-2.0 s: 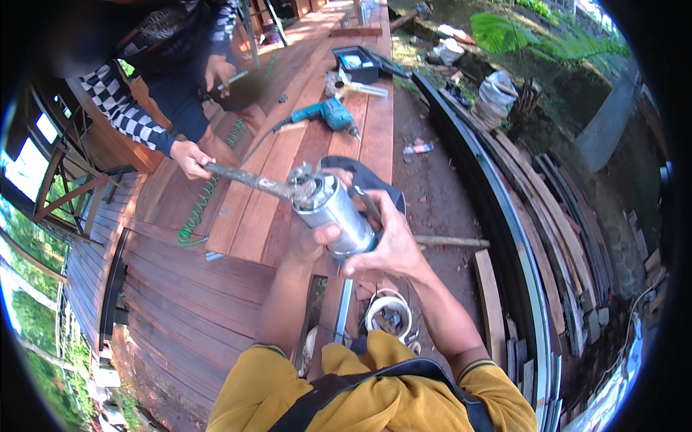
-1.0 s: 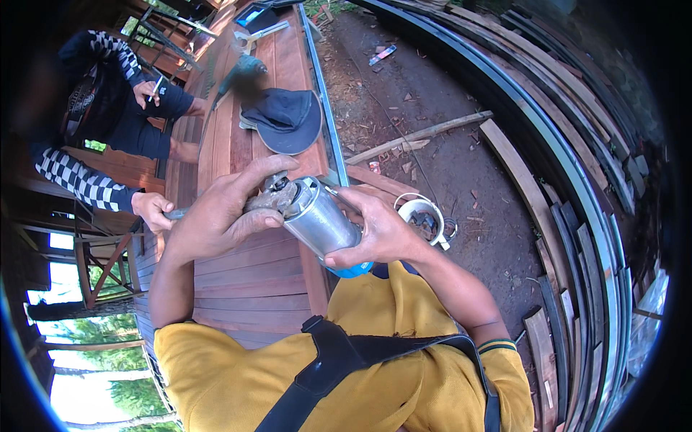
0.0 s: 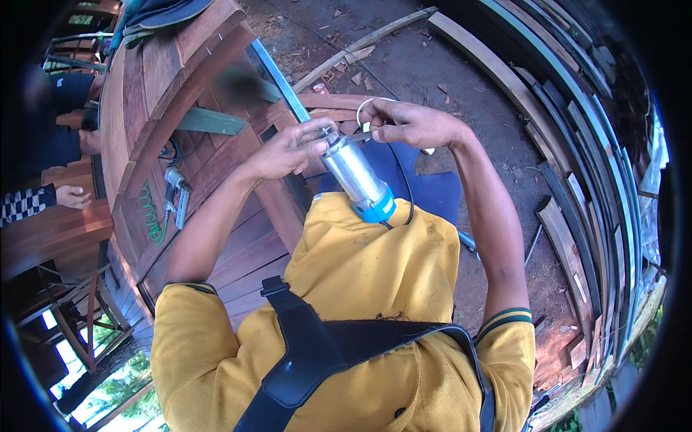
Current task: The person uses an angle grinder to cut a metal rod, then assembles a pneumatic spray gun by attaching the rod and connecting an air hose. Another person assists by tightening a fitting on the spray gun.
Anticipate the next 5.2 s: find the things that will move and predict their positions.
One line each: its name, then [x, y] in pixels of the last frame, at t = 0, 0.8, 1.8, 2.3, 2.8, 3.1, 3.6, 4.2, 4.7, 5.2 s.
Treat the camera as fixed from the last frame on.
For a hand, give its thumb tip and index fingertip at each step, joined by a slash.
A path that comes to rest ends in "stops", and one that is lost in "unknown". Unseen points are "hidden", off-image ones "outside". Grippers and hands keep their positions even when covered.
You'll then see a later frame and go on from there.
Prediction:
silver and blue corded trim router: [356, 177] [332, 205] [327, 216] [324, 215] [327, 218] [326, 220] [336, 207] [328, 224] [311, 223] [320, 227]
long metal pipe wrench: [308, 144] [283, 174] [280, 188] [278, 187] [279, 188] [272, 191] [277, 186] [274, 208] [247, 241] [254, 235]
small flat metal spanner: [361, 137] [320, 153] [346, 161] [307, 168] [310, 172] [301, 175] hidden hidden hidden hidden
left hand: [328, 144]/[335, 128] [286, 185]/[312, 148] [285, 201]/[301, 161] [270, 206]/[296, 163] [271, 214]/[298, 166] [266, 221]/[294, 174] [284, 195]/[288, 165] [280, 221]/[273, 186] [298, 245]/[270, 220] [306, 254]/[282, 228]
right hand: [377, 136]/[364, 127] [326, 148]/[318, 146] [360, 161]/[366, 162] [312, 154]/[315, 156] [314, 156]/[308, 158] [300, 163]/[295, 168] [271, 244]/[276, 240] [302, 237]/[293, 196] [295, 240]/[297, 201] [309, 241]/[315, 207]

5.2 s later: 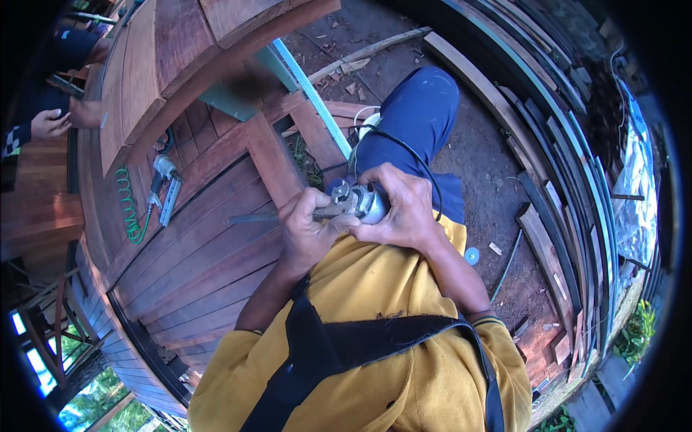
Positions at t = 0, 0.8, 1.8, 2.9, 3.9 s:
silver and blue corded trim router: [368, 206] [366, 188] [443, 66] [544, 61] [552, 68]
long metal pipe wrench: [292, 215] [109, 58] [134, 54] stops
left hand: [361, 232]/[323, 209] [210, 8]/[179, 16] [449, 67]/outside [550, 38]/[521, 33] [563, 45]/[527, 36]
right hand: [353, 223]/[365, 185] [341, 185]/[371, 140] [430, 52]/[434, 43] [526, 27]/[521, 29] [546, 29]/[531, 19]

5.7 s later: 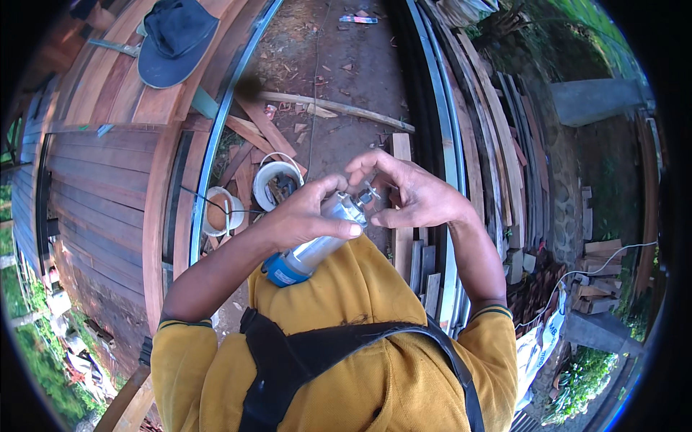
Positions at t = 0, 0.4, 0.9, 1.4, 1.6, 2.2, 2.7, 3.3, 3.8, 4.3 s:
silver and blue corded trim router: [318, 241] [317, 236] [307, 204] [182, 78] [155, 47] outside [125, 23] [105, 16] [104, 27] [104, 27]
left hand: [359, 230]/[357, 195] [356, 225]/[353, 191] [335, 200]/[332, 153] [117, 61]/[143, 21] [86, 39]/[105, 18] [95, 8]/outside [80, 26]/[101, 9] unknown
right hand: [365, 211]/[360, 189] [370, 204]/[358, 184] [350, 166]/[321, 139] [210, 49]/[210, 22] [197, 88]/[205, 75] [295, 61]/[305, 62] [162, 133]/[174, 144] [67, 132]/[77, 139] [71, 33]/[65, 46] [102, 86]/[111, 71]

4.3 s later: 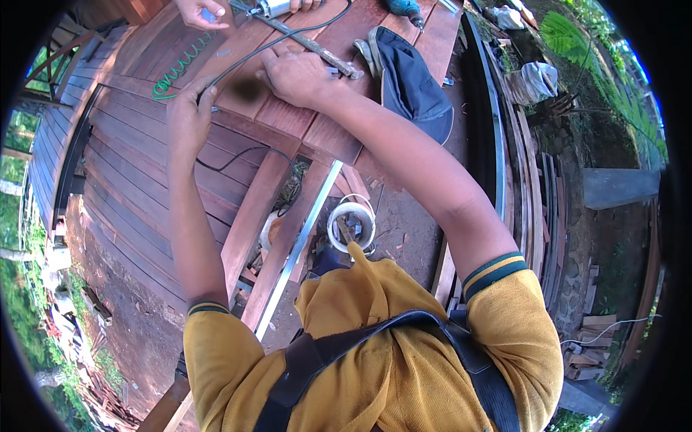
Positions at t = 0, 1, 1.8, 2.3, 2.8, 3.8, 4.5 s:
white bucket of scraps: [351, 227] [351, 227] [351, 227] [345, 222] [373, 257] [400, 299] [400, 299]
left hand: [213, 89]/[210, 72] [374, 296]/[373, 298] [454, 227]/[436, 228] [468, 232]/[454, 251] [457, 243]/[441, 258] [454, 251]/[441, 264] [419, 200]/[409, 210]
right hand: [257, 76]/[271, 62] [480, 284]/[476, 276] [422, 208]/[413, 202] [352, 202]/[353, 187] [383, 289]/[383, 285] [365, 145]/[363, 120] [361, 130]/[348, 112]

